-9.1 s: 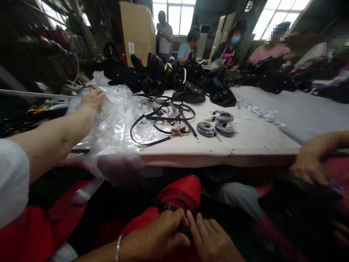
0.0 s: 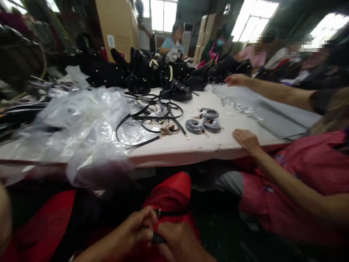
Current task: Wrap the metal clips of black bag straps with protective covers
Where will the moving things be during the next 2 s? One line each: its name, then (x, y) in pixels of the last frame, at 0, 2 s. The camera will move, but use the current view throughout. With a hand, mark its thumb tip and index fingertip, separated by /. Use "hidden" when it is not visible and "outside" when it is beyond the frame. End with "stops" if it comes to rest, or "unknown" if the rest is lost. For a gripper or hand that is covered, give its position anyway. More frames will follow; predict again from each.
black strap with buckle: (157, 234) (158, 224)
left hand: (158, 228)/(154, 226) (151, 230)/(154, 222)
right hand: (186, 183)/(184, 179) (168, 236)/(162, 224)

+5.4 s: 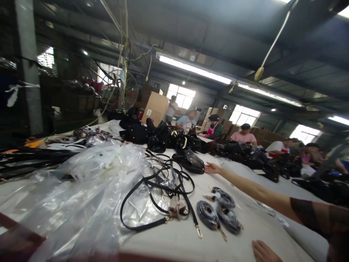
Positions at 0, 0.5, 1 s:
coiled strap in plastic wrap: (207, 215) (209, 202) (216, 202)
coiled strap in plastic wrap: (228, 219) (230, 216) (239, 212)

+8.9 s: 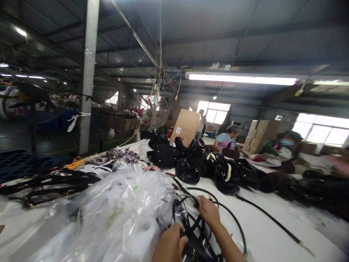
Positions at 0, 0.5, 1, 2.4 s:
tangled black straps with metal clips: (195, 226) (189, 215) (192, 222) outside
right hand: (200, 199)/(198, 200) (190, 188)/(188, 191) (210, 188)/(212, 197) outside

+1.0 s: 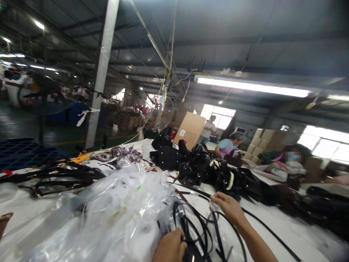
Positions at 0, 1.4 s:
tangled black straps with metal clips: (194, 229) outside
left hand: (183, 247)/(185, 241) outside
right hand: (214, 197)/(214, 205) outside

